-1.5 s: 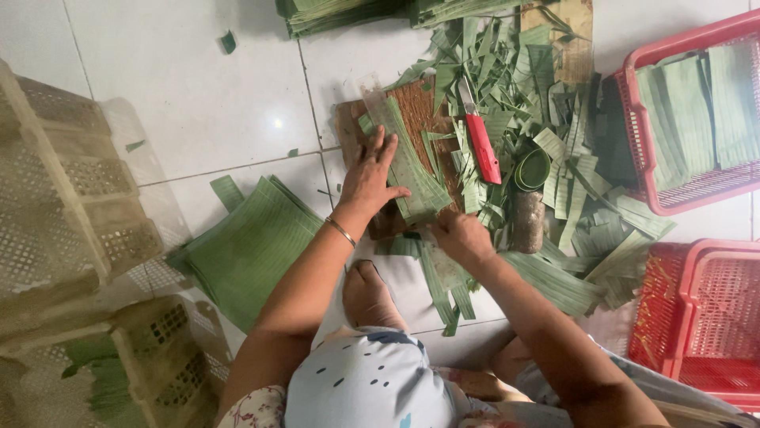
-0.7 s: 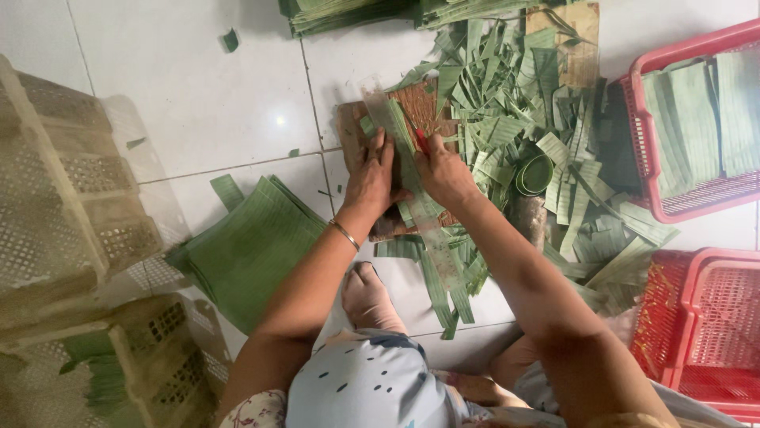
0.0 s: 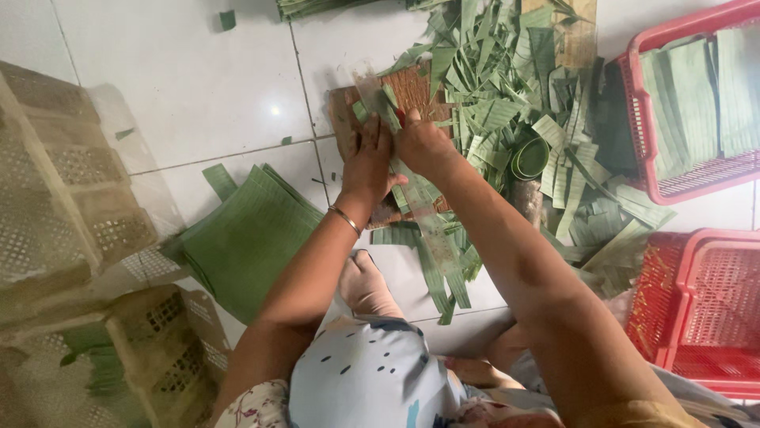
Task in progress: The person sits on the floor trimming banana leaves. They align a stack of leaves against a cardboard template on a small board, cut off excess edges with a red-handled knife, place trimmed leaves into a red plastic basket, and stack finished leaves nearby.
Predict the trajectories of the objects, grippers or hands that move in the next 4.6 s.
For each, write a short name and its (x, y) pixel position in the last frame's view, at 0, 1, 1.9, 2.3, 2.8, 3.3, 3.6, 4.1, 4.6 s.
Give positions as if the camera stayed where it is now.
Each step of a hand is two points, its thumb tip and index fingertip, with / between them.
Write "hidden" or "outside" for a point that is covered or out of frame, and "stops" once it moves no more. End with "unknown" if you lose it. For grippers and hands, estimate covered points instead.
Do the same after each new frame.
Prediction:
red-handled knife: (398, 113) (405, 115) (445, 194) (405, 118) (423, 115) (413, 73) (406, 44) (492, 145) (497, 165)
long metal ruler: (408, 176) (410, 180) (413, 185) (410, 180) (410, 182) (410, 177) (409, 176) (407, 175) (476, 118)
right hand: (405, 140)/(410, 136) (401, 126)/(419, 117) (453, 205)/(463, 200) (406, 136)/(416, 127) (421, 135)/(430, 128) (403, 99)/(415, 65) (399, 63)/(414, 53) (445, 189)/(463, 152) (419, 159)/(434, 135)

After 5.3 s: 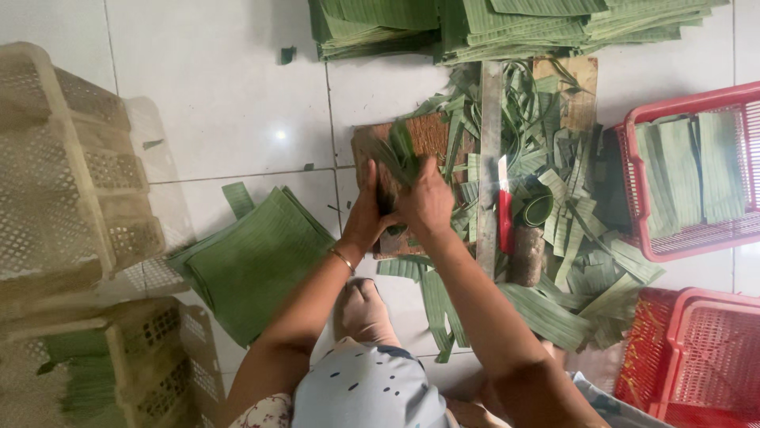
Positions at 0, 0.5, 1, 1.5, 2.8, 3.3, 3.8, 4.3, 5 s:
bunch of narrow banana leaf strips: (401, 166) (415, 163) (124, 241) (120, 380) hidden hidden hidden hidden hidden
left hand: (404, 217)/(369, 159) (405, 169)/(415, 172) (91, 250)/(101, 234) (75, 399)/(80, 381) (407, 181)/(404, 158) (302, 28)/(312, 49) (291, 33)/(333, 40) (366, 116)/(295, 73) (365, 144)/(296, 106)
right hand: (414, 184)/(423, 167) (417, 181)/(430, 148) (459, 164)/(474, 117) (501, 179)/(522, 146) (499, 72)/(494, 57) (373, 58)/outside (372, 52)/outside (371, 50)/(362, 1) outside

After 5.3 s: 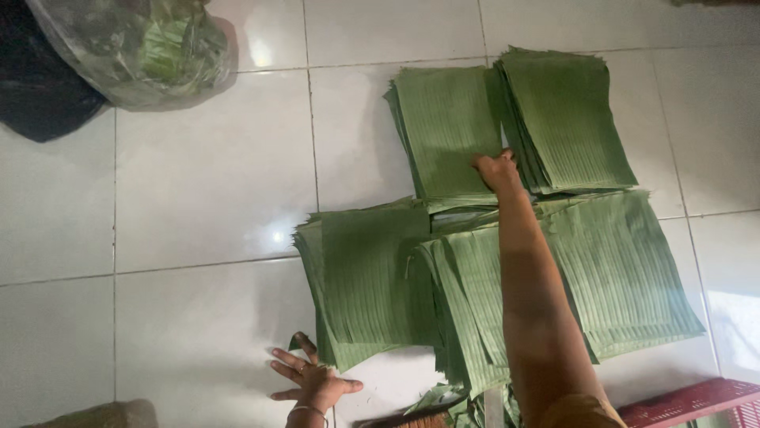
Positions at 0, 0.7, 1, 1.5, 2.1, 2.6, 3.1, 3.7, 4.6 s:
stack of banana leaf sheets: (451, 131) (452, 133) (451, 132) (494, 127) outside outside outside outside outside
left hand: (364, 380)/(294, 337) (367, 381)/(295, 335) (368, 380)/(298, 335) (366, 367)/(295, 322) (312, 394)/(284, 364) outside outside outside outside
right hand: (470, 157)/(511, 146) (468, 159)/(502, 158) (469, 167)/(482, 165) (521, 116)/(532, 87) outside (401, 423)/(375, 406) outside outside outside

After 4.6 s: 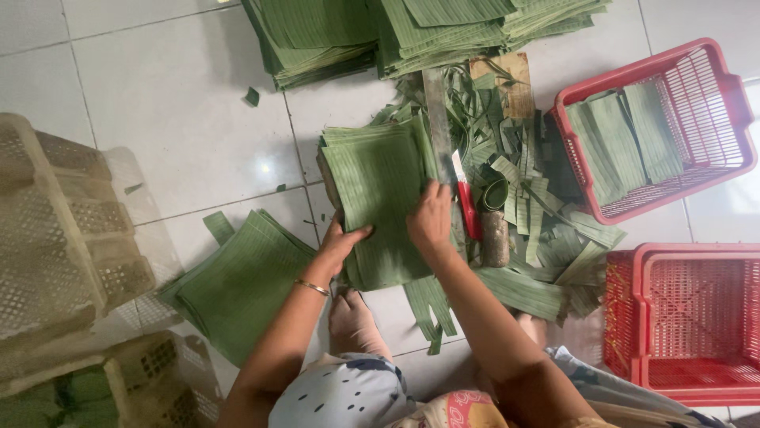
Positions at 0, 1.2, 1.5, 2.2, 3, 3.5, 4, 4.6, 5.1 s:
stack of banana leaf sheets: (382, 202) (393, 170) (399, 184) (420, 188) (395, 175) (397, 174) (384, 184) (379, 191) (376, 202)
left hand: (371, 225)/(357, 204) (369, 216)/(363, 200) (377, 218)/(363, 213) (382, 226)/(370, 207) (323, 185)/(337, 187) (345, 196)/(334, 186) (342, 209)/(324, 199) (335, 213)/(323, 206) (328, 228)/(319, 214)
right hand: (421, 202)/(430, 180) (431, 211)/(437, 185) (421, 212)/(433, 191) (428, 231)/(429, 217) (381, 226)/(371, 227) (406, 190)/(406, 185) (385, 177)/(372, 130) (417, 145)/(412, 120) (513, 98)/(517, 90)

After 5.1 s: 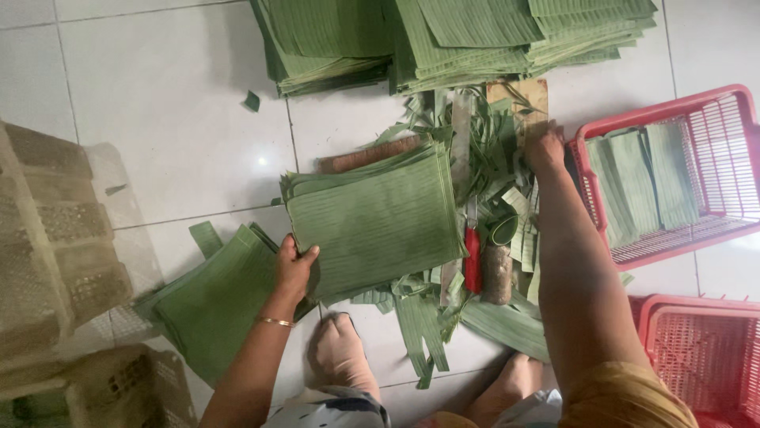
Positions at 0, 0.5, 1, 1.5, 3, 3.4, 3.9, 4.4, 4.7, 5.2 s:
red-handled knife: (471, 245) (471, 245) (471, 245) hidden hidden (468, 255) (463, 288) (497, 243) (456, 233) (407, 232)
long metal ruler: (460, 178) (460, 178) (460, 178) (460, 178) (460, 178) (460, 178) (457, 190) (484, 208) (489, 189) (489, 189)
stack of banana leaf sheets: (374, 221) (381, 216) (389, 207) (389, 207) (322, 217) (322, 217) (322, 217) (322, 217) (322, 217) (322, 231)
tan cardboard template: (522, 111) (521, 112) (595, 101) (516, 206) (383, 208) stops
left hand: (321, 243)/(313, 228) (322, 232)/(317, 220) (323, 221)/(323, 210) (328, 227)/(321, 211) (389, 248)/(388, 192) (389, 249)/(386, 192) (390, 249)/(385, 193) (392, 248)/(387, 192) (392, 246)/(388, 193) (319, 220)/(294, 203)
right hand: (525, 125)/(531, 116) (544, 133)/(535, 122) (648, 128)/(653, 102) (537, 197)/(532, 203) (420, 181)/(440, 185) (477, 215)/(487, 216) (475, 227)/(488, 223) (498, 228)/(508, 221) (461, 214)/(466, 208) (406, 229)/(422, 200)

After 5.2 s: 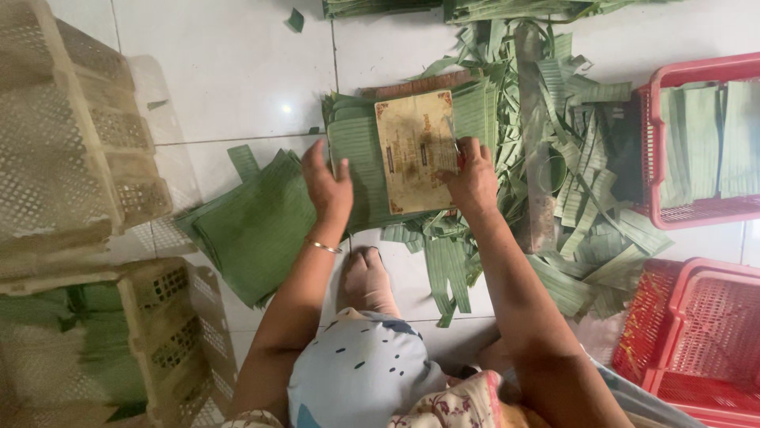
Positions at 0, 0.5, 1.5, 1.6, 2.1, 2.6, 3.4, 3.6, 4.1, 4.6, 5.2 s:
red-handled knife: (460, 155) (458, 156) (487, 153) (468, 141) (451, 126) (449, 123) (455, 170) (458, 185) (461, 223) (470, 235) (453, 122)
left hand: (352, 159)/(328, 139) (393, 169)/(371, 123) (422, 189)/(426, 125) (425, 186)/(425, 123) (427, 182)/(426, 126) (418, 189)/(425, 128) (412, 184)/(425, 125) (419, 191)/(426, 124) stops
right hand: (439, 175)/(460, 147) (439, 176)/(460, 144) (474, 171)/(486, 165) (457, 162)/(473, 156) (443, 145)/(458, 143) (441, 143)/(455, 138) (445, 194)/(457, 189) (448, 206)/(464, 203) (454, 241)/(467, 238) (463, 251)/(478, 244) (445, 138)/(462, 132)

